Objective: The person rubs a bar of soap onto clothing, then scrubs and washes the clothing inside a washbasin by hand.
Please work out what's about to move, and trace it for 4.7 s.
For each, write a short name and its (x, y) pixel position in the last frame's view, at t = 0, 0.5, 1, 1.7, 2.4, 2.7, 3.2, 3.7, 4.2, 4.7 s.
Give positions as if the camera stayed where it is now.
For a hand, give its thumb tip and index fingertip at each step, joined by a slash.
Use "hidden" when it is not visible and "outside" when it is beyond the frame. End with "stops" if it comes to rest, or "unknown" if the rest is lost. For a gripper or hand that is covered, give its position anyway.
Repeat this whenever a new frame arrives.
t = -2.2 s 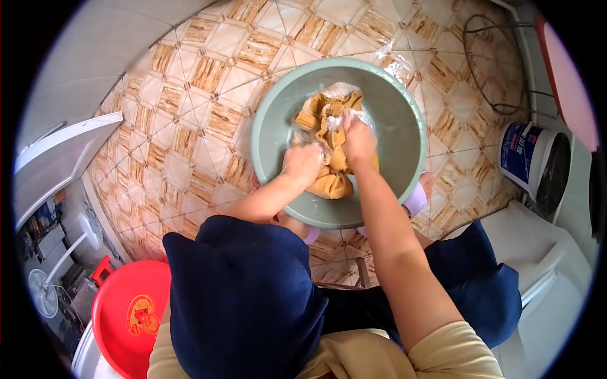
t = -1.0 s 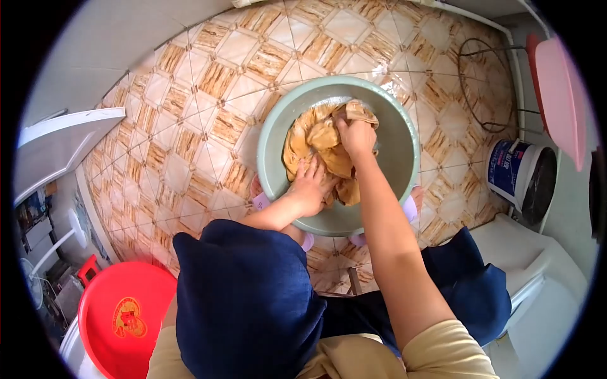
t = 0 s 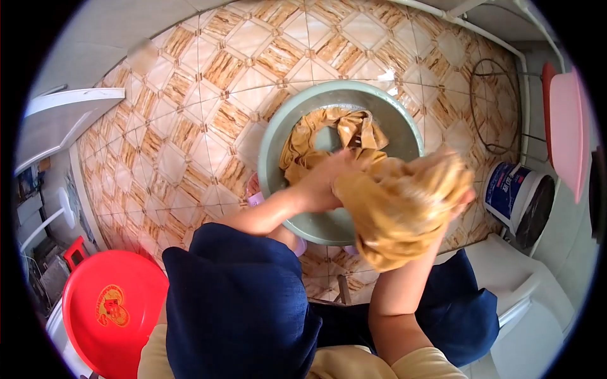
mustard-yellow garment: (384, 189) (325, 160) (334, 152) (339, 162) (375, 181) (393, 165) (429, 220) (386, 183) (337, 176) (310, 162)
left hand: (359, 199)/(373, 172) (314, 188)/(325, 153) (318, 210)/(325, 189) (325, 196)/(338, 163) (382, 161)/(387, 144) (428, 152)/(422, 132) (334, 184)/(333, 167) (335, 243)/(344, 217) (317, 180)/(319, 149) (332, 217)/(341, 186)
right hand: (470, 197)/(441, 151) (340, 141)/(357, 127) (319, 171)/(331, 172) (375, 130)/(379, 132) (366, 237)/(392, 176) (317, 194)/(342, 164) (458, 287)/(482, 258) (494, 290)/(522, 228) (356, 134)/(378, 124) (322, 148)/(329, 131)

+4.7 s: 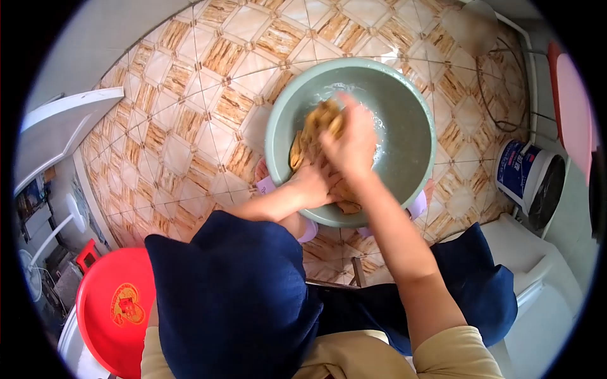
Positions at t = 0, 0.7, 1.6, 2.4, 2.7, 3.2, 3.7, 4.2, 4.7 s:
mustard-yellow garment: (319, 142) (337, 149) (341, 151) (342, 153) (344, 142) (337, 156) (338, 135) (339, 138) (345, 127)
left hand: (344, 198)/(352, 165) (331, 194)/(345, 175) (338, 214)/(338, 179) (340, 213)/(344, 181) (338, 201)/(346, 169) (318, 106)/(356, 114) (340, 169)/(354, 146) (342, 197)/(349, 172) (342, 196)/(351, 169)
right hand: (331, 127)/(337, 109) (334, 123)/(342, 113) (328, 129)/(332, 125) (347, 134)/(358, 122) (353, 112)/(367, 100) (365, 197)/(345, 159) (350, 110)/(379, 95) (344, 134)/(347, 116) (327, 136)/(339, 123)

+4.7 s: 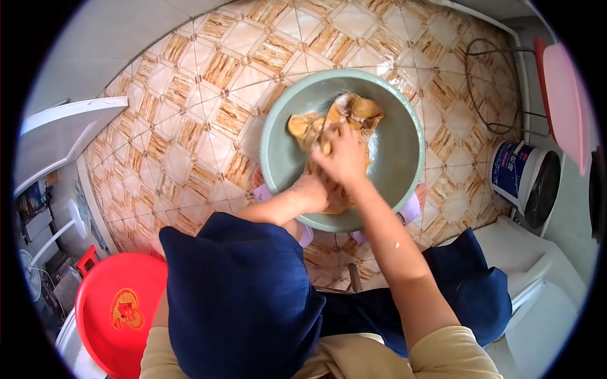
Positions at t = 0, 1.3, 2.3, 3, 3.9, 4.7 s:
mustard-yellow garment: (336, 135) (335, 158) (344, 152) (347, 160) (337, 150) (335, 158)
left hand: (335, 202)/(343, 175) (324, 177)/(328, 143) (330, 179)/(326, 156) (332, 214)/(332, 179) (304, 124)/(301, 123) (324, 159)/(322, 155)
right hand: (318, 144)/(329, 132) (338, 153)/(347, 144) (373, 130)/(392, 124) (317, 156)/(330, 140) (381, 127)/(386, 127) (350, 147)/(349, 138)

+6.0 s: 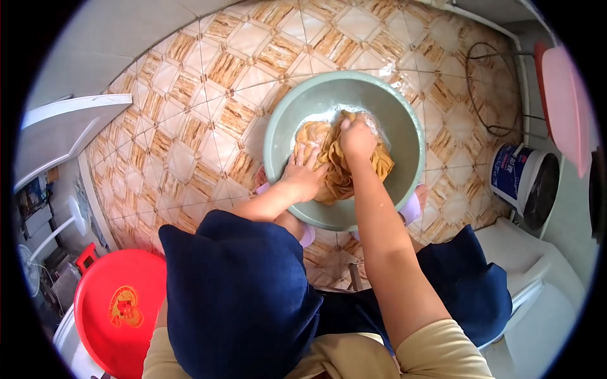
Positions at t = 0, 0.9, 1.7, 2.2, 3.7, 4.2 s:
mustard-yellow garment: (339, 159) (340, 160) (344, 149) (388, 146) (336, 157) (341, 160)
left hand: (322, 182)/(325, 165) (315, 189)/(321, 166) (314, 162)/(314, 141) (344, 189)/(346, 110) (333, 208)/(341, 181) (333, 204)/(341, 177)
right hand: (346, 123)/(355, 122) (341, 131)/(352, 128) (364, 158)/(378, 105) (450, 143)/(413, 110) (326, 145)/(332, 126) (317, 154)/(312, 135)

